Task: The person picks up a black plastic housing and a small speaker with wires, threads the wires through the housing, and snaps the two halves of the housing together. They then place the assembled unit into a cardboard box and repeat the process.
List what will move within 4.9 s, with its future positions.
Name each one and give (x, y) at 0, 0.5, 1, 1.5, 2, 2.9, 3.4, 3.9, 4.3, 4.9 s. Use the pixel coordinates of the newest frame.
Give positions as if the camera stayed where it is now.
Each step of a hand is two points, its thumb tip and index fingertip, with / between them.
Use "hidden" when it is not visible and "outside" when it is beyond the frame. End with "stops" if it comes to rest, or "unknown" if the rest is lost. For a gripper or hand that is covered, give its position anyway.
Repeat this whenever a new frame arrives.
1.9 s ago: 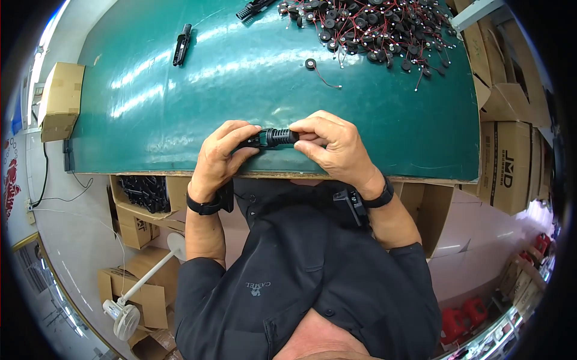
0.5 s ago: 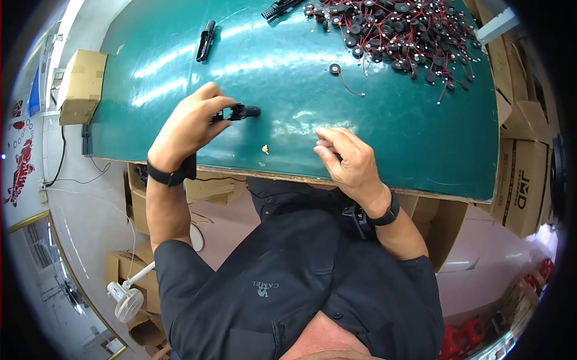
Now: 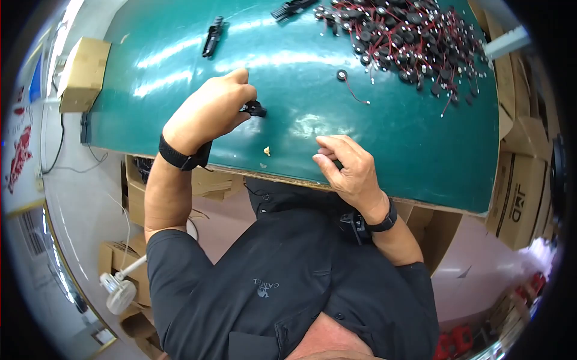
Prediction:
black plastic housing: (251, 109) (158, 185) hidden hidden hidden hidden hidden hidden hidden hidden
black plastic housing: (213, 37) (213, 37) (213, 37) (216, 35) (252, 102) (256, 122) (251, 131) (249, 140) (252, 141) (267, 145)
small round speaker with wires: (342, 76) (342, 76) (342, 76) (342, 80) (343, 121) (350, 132) (305, 164) (301, 159) (299, 156) (295, 151)
left hand: (242, 114)/(248, 98) (159, 188)/(157, 189) (139, 124)/(131, 117) (210, 51)/(204, 35) (241, 117)/(244, 93) (253, 138)/(252, 115) (252, 143)/(244, 124) (249, 143)/(243, 126) (254, 145)/(247, 128) (260, 153)/(261, 134)
right hand: (319, 156)/(319, 140) (320, 153)/(318, 139) (301, 131)/(302, 119) (341, 85)/(343, 74) (342, 124)/(342, 115) (342, 138)/(346, 125) (303, 166)/(304, 154) (287, 182)/(281, 168) (285, 180)/(281, 166) (296, 164)/(295, 147)

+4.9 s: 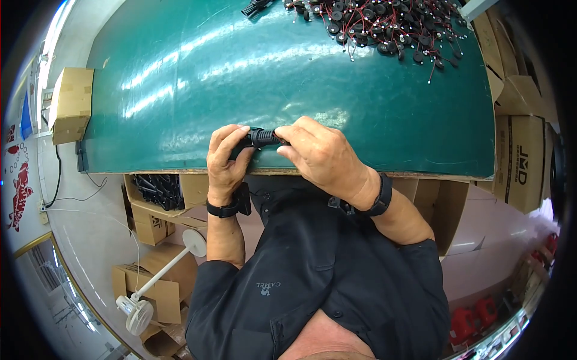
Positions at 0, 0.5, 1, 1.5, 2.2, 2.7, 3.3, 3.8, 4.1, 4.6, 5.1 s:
black plastic housing: (254, 139) (257, 139) (259, 140) (260, 141) (260, 143) (261, 143) (238, 140) (244, 111) (239, 114) (160, 203) hidden
small round speaker with wires: (282, 139) (293, 137) (292, 135) (289, 136) (290, 138) (290, 138) (272, 131) hidden hidden hidden hidden
left hand: (250, 148)/(246, 128) (253, 148)/(248, 128) (253, 150)/(252, 130) (255, 152)/(254, 131) (256, 155)/(255, 131) (256, 156)/(256, 131) (236, 155)/(236, 127) (235, 125)/(236, 108) (234, 124)/(233, 109) (165, 200)/(158, 199) (146, 151)/(132, 142)
right hand: (285, 152)/(281, 134) (293, 143)/(291, 126) (289, 140)/(291, 126) (283, 145)/(284, 125) (286, 150)/(283, 128) (294, 145)/(283, 126) (294, 151)/(284, 127) (303, 152)/(300, 128) (304, 155)/(298, 132) (301, 150)/(294, 132) (257, 51)/(252, 35)

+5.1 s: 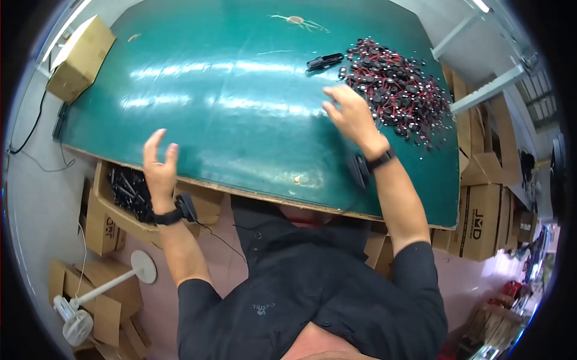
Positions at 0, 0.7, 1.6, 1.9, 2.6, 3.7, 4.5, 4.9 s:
black plastic housing: (325, 62) (282, 131) (299, 123) (294, 135) (292, 144) (293, 147) (292, 149) (291, 156)
small round speaker with wires: hidden hidden hidden (382, 130) (391, 135) (381, 157) (377, 155) (377, 160)
left hand: (173, 145)/(161, 130) (283, 153)/(279, 124) (305, 144)/(306, 125) (293, 148)/(296, 136) (289, 153)/(291, 141) (291, 156)/(295, 138) (290, 159)/(294, 141) (292, 168)/(295, 146)
right hand: (325, 104)/(325, 90) (294, 147)/(297, 129) (377, 140)/(381, 133) (378, 135)/(384, 130) (389, 139)/(391, 135) (377, 161)/(381, 153) (375, 157)/(378, 152) (373, 164)/(376, 154)

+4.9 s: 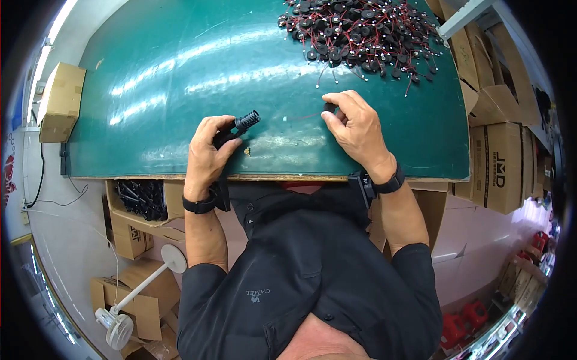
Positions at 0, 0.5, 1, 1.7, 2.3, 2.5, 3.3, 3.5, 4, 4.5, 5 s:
black plastic housing: (235, 129) (235, 142) (236, 142) (236, 143) (242, 146) (242, 147) (211, 146) (185, 138) (202, 130) (156, 172) hidden
small round speaker with wires: (330, 108) (297, 106) (283, 115) (264, 126) (266, 135) (266, 135) (236, 133) hidden hidden hidden hidden
left hand: (236, 142)/(231, 119) (242, 152)/(227, 134) (244, 152)/(228, 135) (243, 153)/(229, 135) (245, 158)/(238, 135) (246, 159)/(238, 135) (213, 159)/(210, 133) (180, 151)/(182, 129) (193, 137)/(198, 121) (166, 178)/(156, 165) (147, 185)/(134, 183)
right hand: (327, 115)/(326, 101) (299, 110)/(295, 97) (278, 123)/(268, 114) (264, 134)/(258, 119) (267, 143)/(259, 128) (268, 145)/(259, 130) (275, 147)/(266, 131) (290, 155)/(286, 139) (288, 157)/(286, 142) (290, 154)/(286, 143) (287, 151)/(285, 141)

